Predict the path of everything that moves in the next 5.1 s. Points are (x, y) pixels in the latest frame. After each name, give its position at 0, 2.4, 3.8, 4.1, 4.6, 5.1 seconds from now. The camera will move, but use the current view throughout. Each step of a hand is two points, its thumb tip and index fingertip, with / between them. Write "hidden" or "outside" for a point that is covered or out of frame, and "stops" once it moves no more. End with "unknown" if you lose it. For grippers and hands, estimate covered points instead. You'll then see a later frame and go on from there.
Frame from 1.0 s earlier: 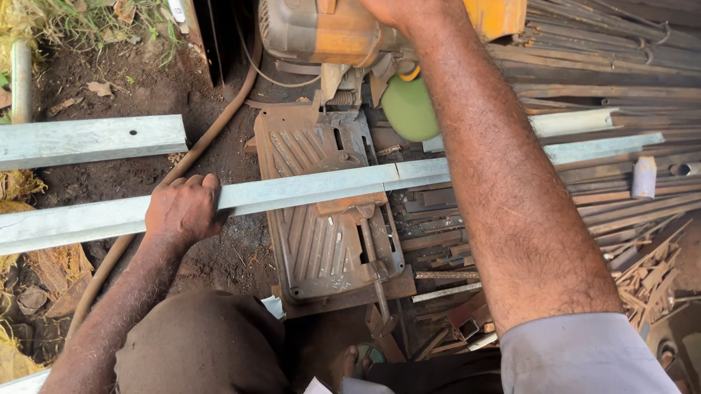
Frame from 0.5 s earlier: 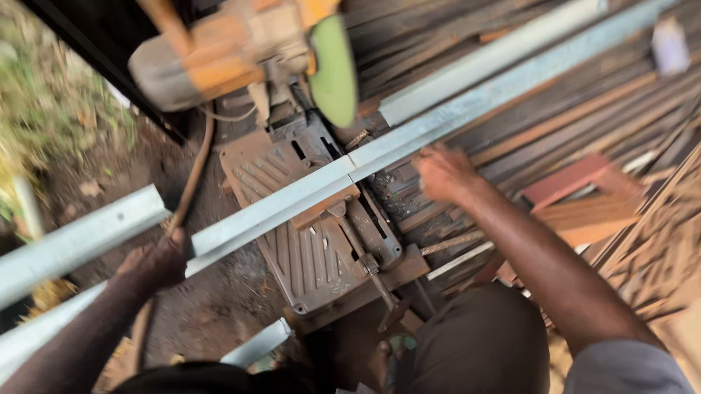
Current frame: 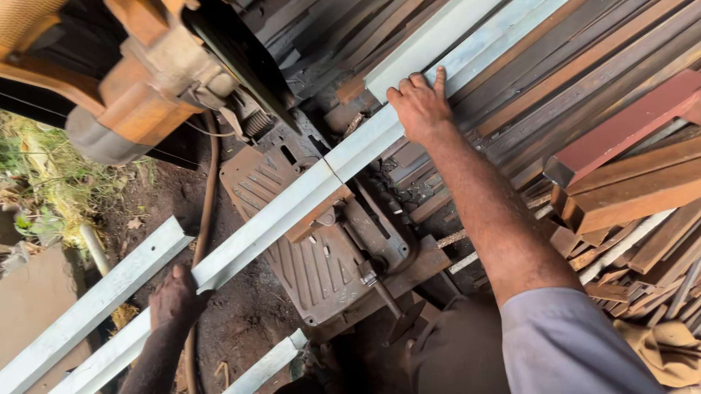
long galvanized steel angle bar: (307, 193) (283, 200) (290, 194) stops
orange chop saw head with green disc: (162, 74) (220, 65) (245, 80) (250, 80) (254, 80) (260, 79)
left hand: (217, 292)/(187, 274) (192, 261)/(194, 260) (203, 260)/(202, 256) stops
right hand: (414, 130)/(396, 94) (67, 85)/(85, 41) (111, 123)/(132, 91) (115, 125)/(130, 89) (115, 128)/(135, 94) (120, 134)/(139, 96)

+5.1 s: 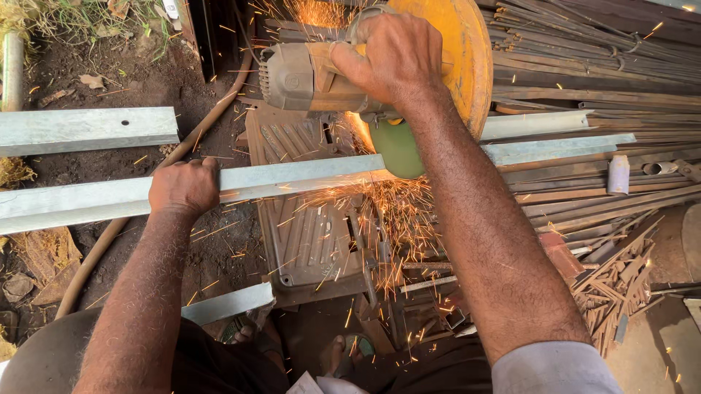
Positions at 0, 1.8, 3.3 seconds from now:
orange chop saw head with green disc: (370, 81) hidden (267, 7)
left hand: (206, 176)/(205, 173) (205, 185)/(202, 174) (196, 195)/(189, 176)

